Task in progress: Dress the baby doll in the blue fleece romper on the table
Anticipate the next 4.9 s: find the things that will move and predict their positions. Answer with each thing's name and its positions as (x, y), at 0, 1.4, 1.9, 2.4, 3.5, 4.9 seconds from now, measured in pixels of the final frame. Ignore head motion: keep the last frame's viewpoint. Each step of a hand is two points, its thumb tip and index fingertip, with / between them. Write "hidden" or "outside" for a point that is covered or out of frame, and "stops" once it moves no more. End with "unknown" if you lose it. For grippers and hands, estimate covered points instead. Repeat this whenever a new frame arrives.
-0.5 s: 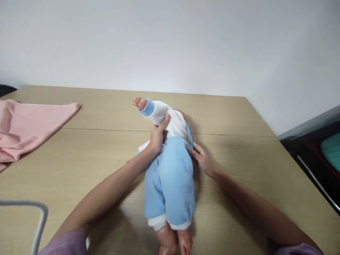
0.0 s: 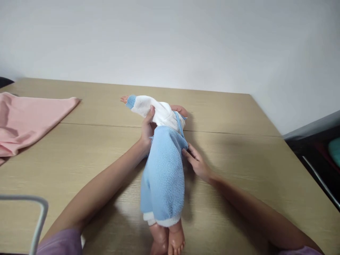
baby doll in blue and white fleece romper: (166, 149) hidden hidden (169, 149) (183, 165) (204, 192)
right hand: (182, 149)/(179, 151) (184, 145)/(180, 141) (191, 152)/(191, 149) (204, 165)/(202, 164) (233, 143)/(212, 141) (239, 201)/(242, 163)

